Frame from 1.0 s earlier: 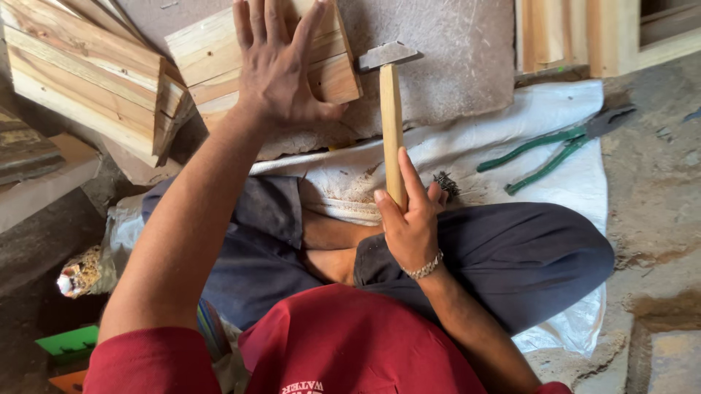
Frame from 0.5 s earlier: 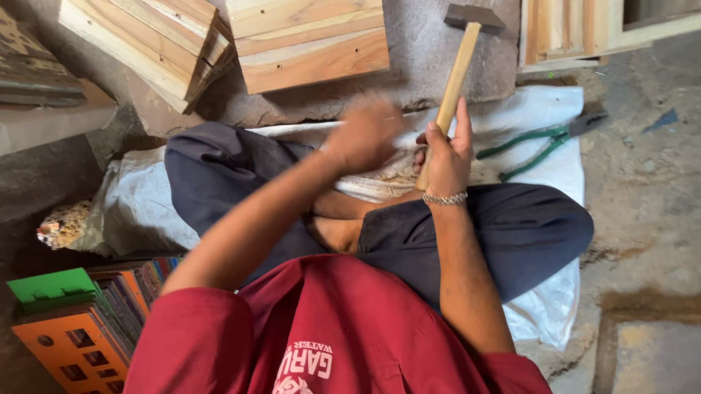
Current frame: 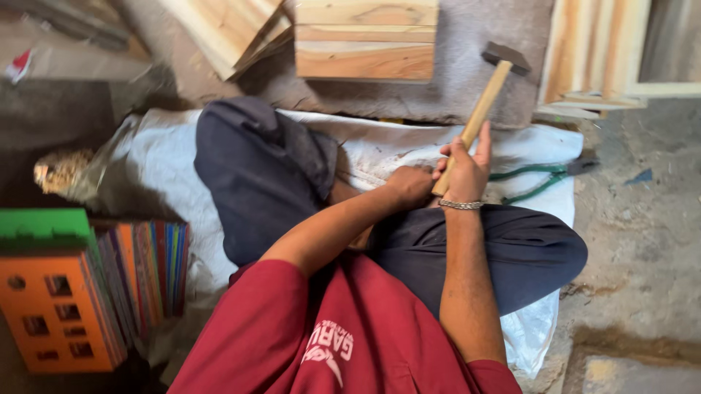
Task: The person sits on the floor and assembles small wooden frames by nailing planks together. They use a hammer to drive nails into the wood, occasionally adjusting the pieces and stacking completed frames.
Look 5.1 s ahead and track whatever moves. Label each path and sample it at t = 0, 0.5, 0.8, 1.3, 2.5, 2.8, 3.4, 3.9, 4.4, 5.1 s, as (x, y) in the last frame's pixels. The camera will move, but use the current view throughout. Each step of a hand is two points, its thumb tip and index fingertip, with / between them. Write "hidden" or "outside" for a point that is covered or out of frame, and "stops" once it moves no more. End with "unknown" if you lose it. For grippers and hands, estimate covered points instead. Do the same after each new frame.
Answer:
wooden-handled hammer: (482, 109) (485, 109) (483, 108) (495, 122) (497, 97) (500, 98) (512, 94) (521, 83) (523, 79) (501, 72)
left hand: (431, 192)/(430, 188) (434, 189)/(431, 183) (439, 197)/(440, 187) (431, 179)/(434, 174) (446, 183)/(442, 182) (454, 180)/(454, 176) (433, 115)/(435, 110) (443, 2)/outside (449, 9)/(445, 1) (450, 23)/outside
right hand: (456, 138)/(484, 118) (460, 139)/(488, 121) (459, 136)/(486, 118) (493, 137)/(509, 113) (488, 129)/(503, 107) (489, 130)/(504, 108) (495, 128)/(512, 106) (496, 120)/(513, 102) (499, 115)/(516, 99) (478, 122)/(508, 94)

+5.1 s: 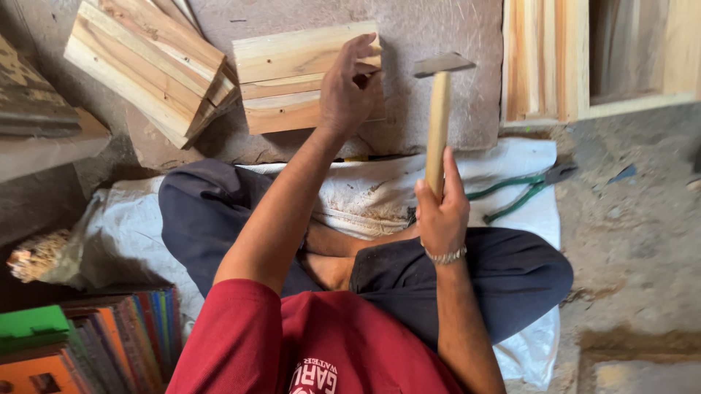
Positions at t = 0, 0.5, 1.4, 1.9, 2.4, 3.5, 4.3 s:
wooden-handled hammer: (438, 123) (418, 96) (400, 123) (399, 131) (403, 131) (439, 150) (416, 175)
left hand: (382, 73)/(371, 33) (385, 75)/(350, 15) (361, 74)/(343, 21) (357, 65)/(345, 32) (357, 63)/(346, 32) (405, 221)/(405, 216) (387, 189)/(388, 185)
right hand: (423, 176)/(449, 143) (411, 172)/(428, 134) (405, 178)/(417, 136) (403, 185)/(415, 149) (406, 189)/(426, 160) (420, 188)/(449, 154) (404, 209)/(425, 172)

